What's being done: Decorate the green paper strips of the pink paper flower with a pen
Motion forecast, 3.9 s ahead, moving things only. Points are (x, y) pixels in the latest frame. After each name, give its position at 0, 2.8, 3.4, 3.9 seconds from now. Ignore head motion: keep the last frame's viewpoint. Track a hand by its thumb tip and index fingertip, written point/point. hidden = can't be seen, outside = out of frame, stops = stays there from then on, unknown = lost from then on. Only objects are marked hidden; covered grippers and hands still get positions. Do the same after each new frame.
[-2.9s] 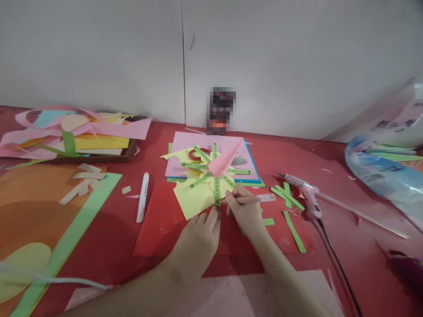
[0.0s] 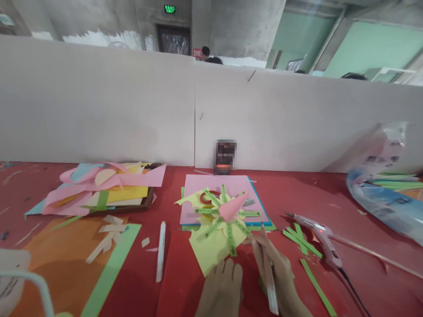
pen with translucent barrel: (269, 271) hidden (265, 304) (260, 295)
left hand: (228, 279)/(237, 275) (248, 292)/(239, 278) (245, 293)/(239, 269) (244, 289)/(239, 269)

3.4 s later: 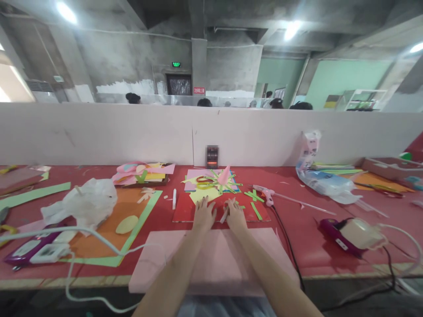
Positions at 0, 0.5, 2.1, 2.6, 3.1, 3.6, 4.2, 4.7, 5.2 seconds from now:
pen with translucent barrel: (225, 214) (224, 213) (211, 209) (219, 206) (229, 203) (226, 221) (220, 226) (219, 225) (224, 219)
yellow paper sheet with cutouts: (204, 194) (204, 194) (200, 195) (203, 179) (211, 173) (215, 193) (212, 197) (212, 199) (212, 203)
left hand: (216, 209)/(214, 201) (215, 208)/(214, 201) (202, 199)/(199, 195) (201, 201)/(198, 198) (216, 209)/(214, 202) (215, 210)/(213, 205) (217, 210)/(215, 206) (201, 200)/(200, 200) (201, 205)/(199, 204)
right hand: (227, 207)/(224, 203) (227, 208)/(224, 203) (214, 202)/(208, 196) (210, 175)/(212, 170) (227, 196)/(219, 189) (232, 215)/(221, 204) (225, 221)/(213, 207) (223, 222)/(213, 212) (226, 214)/(223, 207)

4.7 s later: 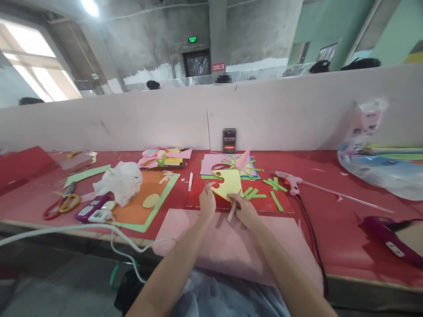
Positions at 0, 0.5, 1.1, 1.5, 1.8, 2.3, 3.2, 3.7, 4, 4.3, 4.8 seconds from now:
pen with translucent barrel: (233, 210) (238, 205) (244, 207) (251, 206) (254, 201) (256, 203) (262, 197) (266, 193) stops
short green paper strips: (252, 194) (252, 194) (252, 194) (259, 196) (260, 192) (269, 194) (274, 191) stops
right hand: (237, 207)/(227, 196) (240, 200)/(238, 193) (252, 206)/(243, 196) (261, 205)/(251, 195) (267, 200)/(261, 196) (259, 198)/(258, 191) (269, 196)/(277, 183) (246, 208)/(239, 200) (252, 204)/(243, 196) (245, 194)/(243, 195) (251, 187)/(247, 185)

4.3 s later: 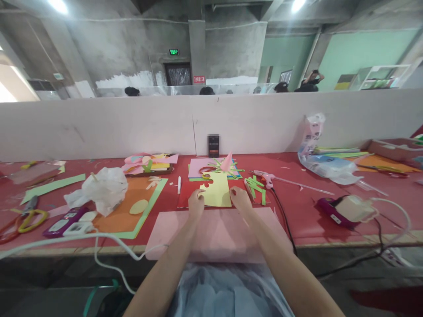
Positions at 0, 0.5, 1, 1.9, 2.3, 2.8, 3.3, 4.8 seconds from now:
left hand: (205, 191)/(203, 189) (203, 188)/(202, 185) (202, 187)/(201, 184) (209, 190)/(209, 189) (213, 193)/(213, 193) (210, 193)/(210, 192) (212, 193)/(212, 193) (211, 192)/(211, 188)
right hand: (230, 191)/(229, 193) (235, 184)/(231, 183) (228, 190)/(231, 180) unknown

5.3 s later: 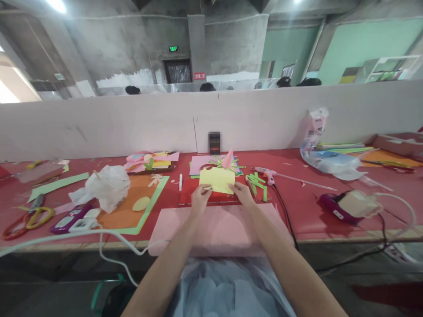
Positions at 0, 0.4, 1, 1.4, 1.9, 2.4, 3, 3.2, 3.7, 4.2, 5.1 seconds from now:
left hand: (211, 188)/(210, 185) (207, 186)/(206, 184) (196, 184)/(195, 182) (211, 186)/(210, 183) (209, 187)/(208, 185) stops

